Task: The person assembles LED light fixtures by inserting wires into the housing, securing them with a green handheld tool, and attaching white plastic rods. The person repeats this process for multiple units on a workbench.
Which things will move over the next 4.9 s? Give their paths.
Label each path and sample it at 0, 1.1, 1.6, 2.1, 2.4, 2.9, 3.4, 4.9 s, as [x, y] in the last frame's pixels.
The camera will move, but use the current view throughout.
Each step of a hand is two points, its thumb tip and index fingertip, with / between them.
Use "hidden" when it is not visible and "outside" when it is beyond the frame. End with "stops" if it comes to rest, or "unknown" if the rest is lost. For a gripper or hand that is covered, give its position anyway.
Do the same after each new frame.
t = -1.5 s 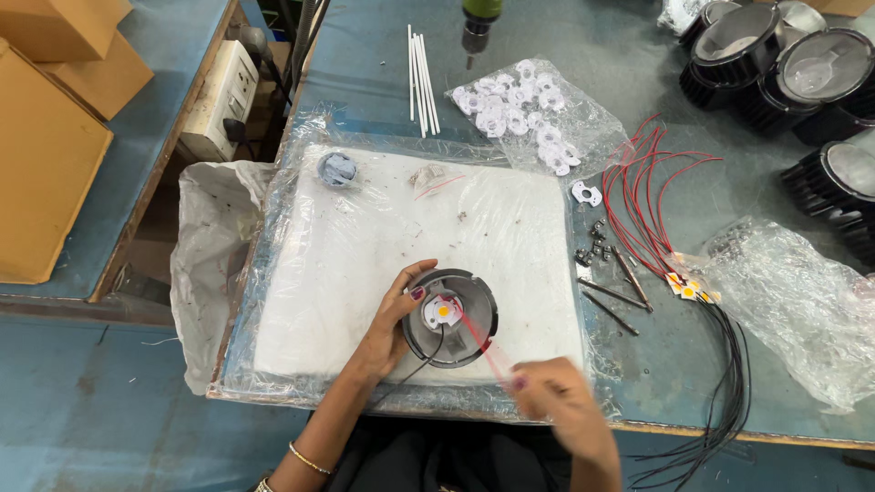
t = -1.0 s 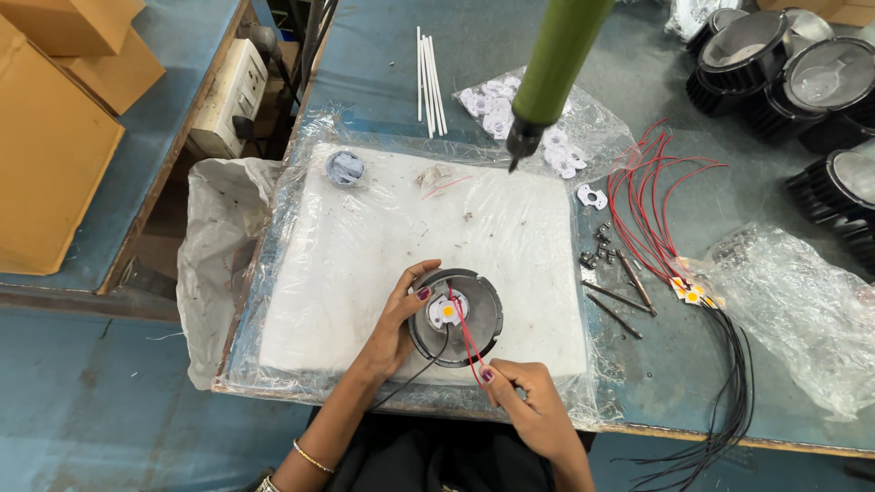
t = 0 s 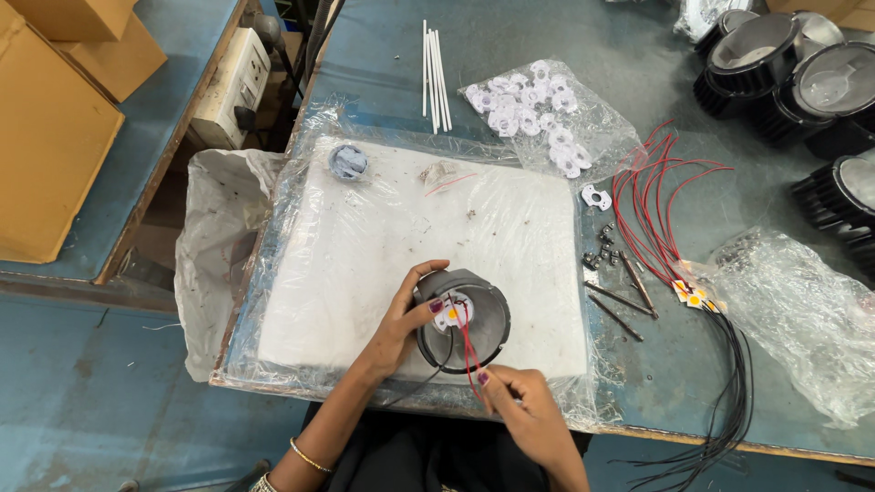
black finned LED housing: [462, 321] [511, 344] [516, 361] [510, 411] [511, 403] [479, 352] [477, 331] [460, 328]
red lead wire: [468, 348] [441, 263] [439, 319] [426, 263] [424, 261] [477, 223] stops
black lead wire: [431, 376] [431, 376] [431, 376] [431, 376] [431, 376] [431, 376] [475, 364] [480, 364]
left hand: [439, 307]/[447, 265] [426, 238]/[438, 218] [453, 319]/[462, 354] [385, 193]/[421, 202] [404, 193]/[412, 201] [462, 329]/[462, 307] [461, 314]/[461, 292] [440, 299]/[448, 281]
right hand: [482, 372]/[493, 408] [558, 346]/[540, 333] [563, 366]/[554, 343] [549, 406]/[529, 352] [560, 403]/[533, 353] [505, 369]/[517, 333] [453, 402]/[448, 380] [485, 389]/[489, 405]

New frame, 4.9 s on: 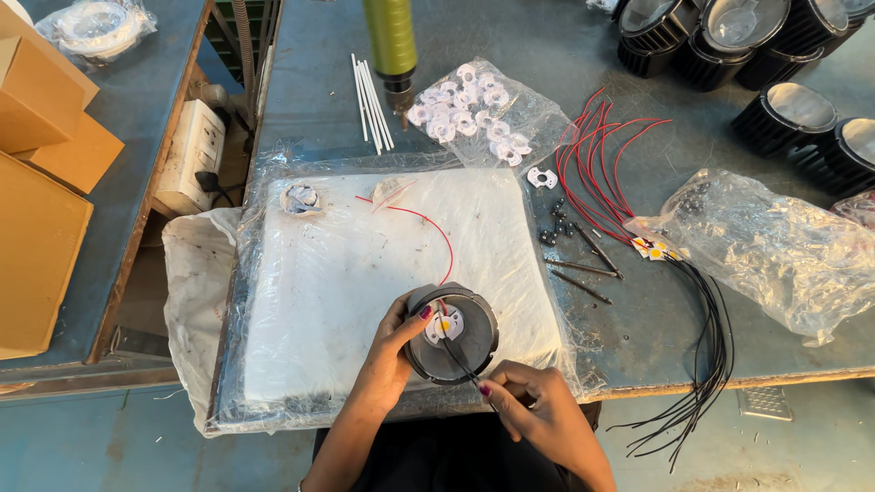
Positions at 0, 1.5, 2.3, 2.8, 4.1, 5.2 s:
black finned LED housing: [450, 335] [463, 349] [461, 349] [460, 344] [462, 343] [466, 338]
black lead wire: [462, 364] [452, 409] [532, 265] [527, 272] [561, 269] [571, 276]
left hand: [422, 311]/[431, 293] [465, 359]/[447, 308] [449, 362]/[441, 301] [443, 356]/[444, 297] [436, 334]/[436, 290] [466, 319]/[443, 294]
right hand: [483, 388]/[491, 403] [498, 276]/[479, 282] [499, 281]/[477, 285] [486, 280]/[469, 288] [512, 274]/[499, 291] [519, 275]/[505, 290]

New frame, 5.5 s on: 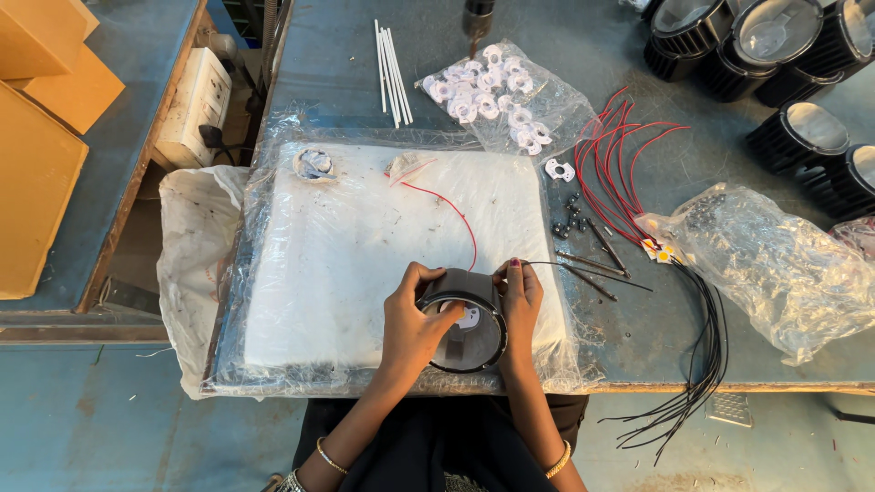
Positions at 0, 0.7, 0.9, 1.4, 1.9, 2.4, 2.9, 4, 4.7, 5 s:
black finned LED housing: [462, 321] [468, 306] [468, 246] [456, 274] [456, 274] [456, 274] [456, 274] [456, 274] [465, 271] [462, 270]
red lead wire: [459, 212] [486, 253] [509, 195] [586, 223] [592, 260] [499, 264] [435, 299] [460, 347] [470, 253] [484, 246]
black lead wire: [577, 267] [493, 256] [519, 195] [584, 222] [589, 250] [495, 300] [457, 297] [474, 308] [513, 252] [524, 249]
white plastic sleeve rod: hidden hidden hidden hidden hidden [348, 91] [358, 180] [407, 187] [686, 74] [686, 78]
left hand: [464, 303]/[445, 280] [465, 305]/[452, 271] [462, 258]/[467, 234] [413, 153]/[411, 144] [384, 69]/[381, 66] [354, 133]/[366, 141] [389, 241]/[408, 227] [446, 282]/[460, 269] [496, 281]/[510, 264] [517, 277]/[531, 256]
right hand: [515, 261]/[499, 274] [490, 233]/[484, 223] [503, 197]/[524, 155] [523, 243]/[565, 192] [600, 245]/[709, 208] [522, 284]/[517, 302] [471, 313]/[473, 337] [478, 305]/[466, 332] [556, 202]/[544, 197] [553, 199]/[547, 192]

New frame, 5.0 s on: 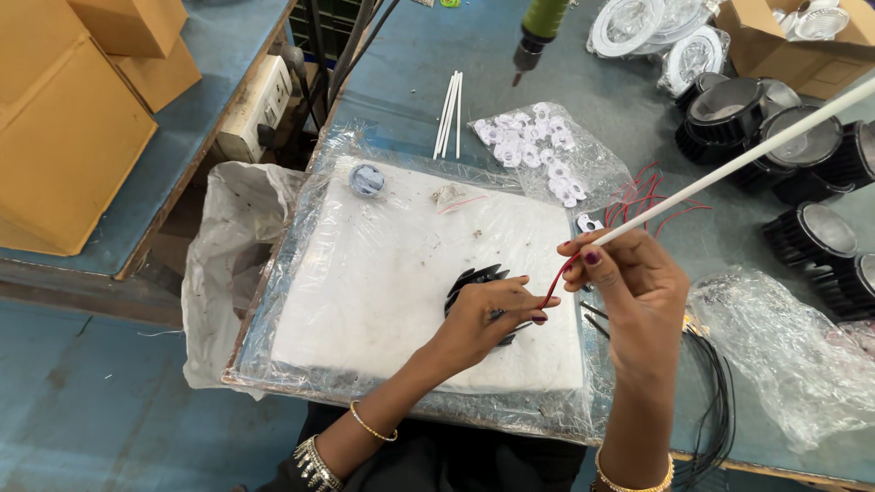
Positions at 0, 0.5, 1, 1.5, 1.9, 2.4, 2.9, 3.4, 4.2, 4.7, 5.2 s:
black finned LED housing: [485, 303] [489, 309] [498, 306] [502, 318] [510, 326] [514, 327] [512, 324] [537, 317] [501, 345] [459, 347] [443, 379]
red lead wire: [555, 284] [542, 314] [684, 131] [815, 278] [809, 324] [788, 340] [809, 330] [637, 325] [540, 217] [563, 249] [593, 262]
black lead wire: [551, 294] [543, 319] hidden hidden hidden hidden hidden hidden hidden hidden hidden
white plastic sleeve rod: [731, 167] [715, 204] [598, 240] [659, 313] [656, 340] [654, 350] [658, 341] [605, 310] [528, 264] [513, 280] [526, 295]
left hand: [537, 319]/[554, 301] [523, 339]/[531, 322] [523, 353]/[517, 293] [518, 376]/[483, 273] [528, 384]/[493, 281] [532, 387]/[497, 284] [527, 376]/[501, 280] [514, 302]/[521, 293] [492, 316]/[494, 292] [444, 318]/[456, 301] [433, 344]/[447, 325]
right hand: [590, 252]/[584, 244] [564, 308]/[562, 300] [527, 338]/[525, 326] [555, 345]/[547, 332] [542, 350]/[549, 343] [537, 353]/[553, 348] [539, 348]/[555, 348] [566, 388]/[587, 303] [538, 341]/[548, 303] [565, 284]/[559, 271] [588, 272]/[588, 269]

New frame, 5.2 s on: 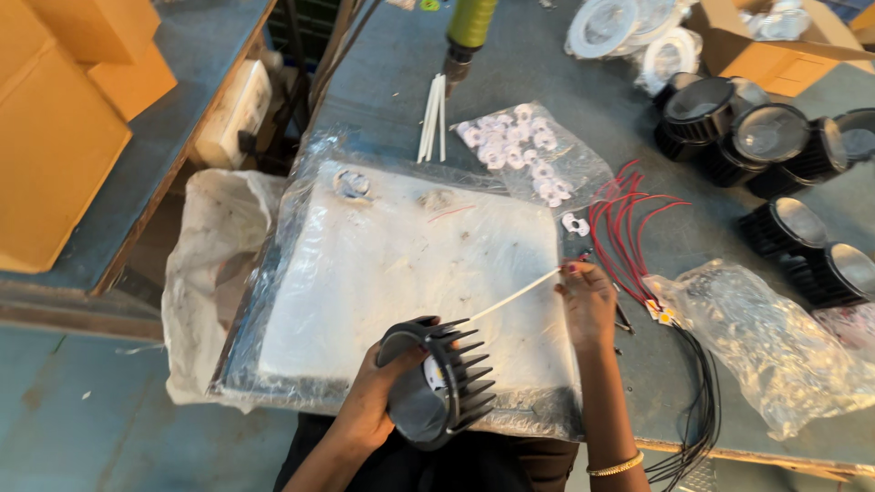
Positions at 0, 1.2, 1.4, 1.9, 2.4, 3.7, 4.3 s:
black finned LED housing: [435, 383] [488, 376] [488, 376] [426, 383] [406, 373] [463, 346] [473, 342]
red lead wire: [578, 260] [627, 323] [650, 334] [781, 417] hidden hidden hidden
white plastic sleeve rod: [514, 295] [569, 320] [583, 328] [603, 373] [487, 413] [472, 394] [480, 370]
green electric screwdriver: [468, 33] [468, 33] [468, 33] [468, 33] [468, 33] [468, 33] [560, 10]
left hand: [423, 348]/[437, 328] [479, 352]/[486, 340] [474, 353]/[483, 342] [416, 343]/[470, 348] [411, 346]/[449, 328] [466, 403]/[480, 333] [473, 393]/[485, 334]
right hand: [574, 270]/[574, 267] [540, 323]/[539, 322] [542, 326]/[542, 333] [506, 358]/[504, 351] [455, 386]/[465, 358] [495, 416]/[470, 362] outside

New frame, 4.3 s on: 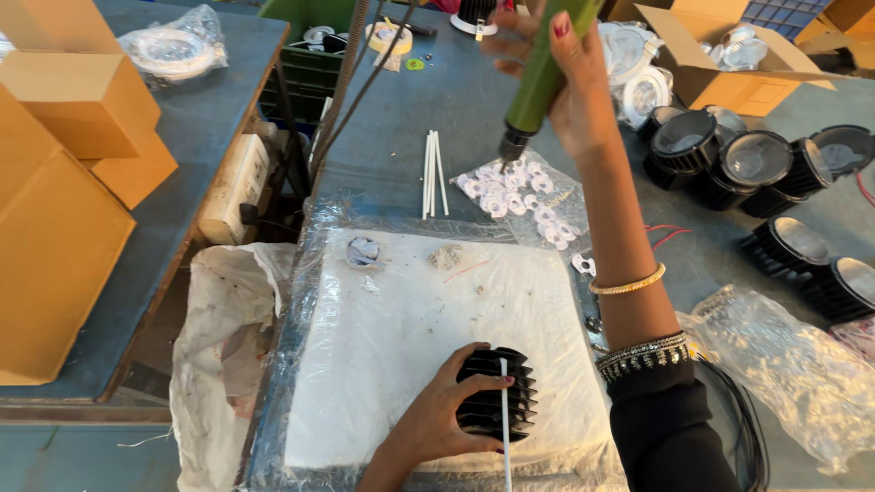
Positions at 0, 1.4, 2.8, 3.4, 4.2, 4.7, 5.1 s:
black finned LED housing: [495, 396] [509, 411] [508, 410] [499, 390] [476, 389] stops
white plastic sleeve rod: [506, 426] [532, 470] [534, 469] [519, 448] [486, 451] [490, 445] [493, 446]
green electric screwdriver: [545, 71] [642, 290] [635, 279] [597, 222] [462, 76] stops
left hand: [503, 453]/[506, 385] [526, 480]/[528, 402] [525, 476]/[529, 398] [510, 448]/[516, 375] [483, 447]/[491, 375] [486, 453]/[492, 380] [488, 455]/[496, 381]
right hand: [559, 21]/[553, 4] [704, 348]/[593, 322] [667, 333]/[567, 310] [618, 249]/[546, 260] [609, 256]/[602, 252] [605, 296]/[596, 289] [597, 304]/[596, 298]

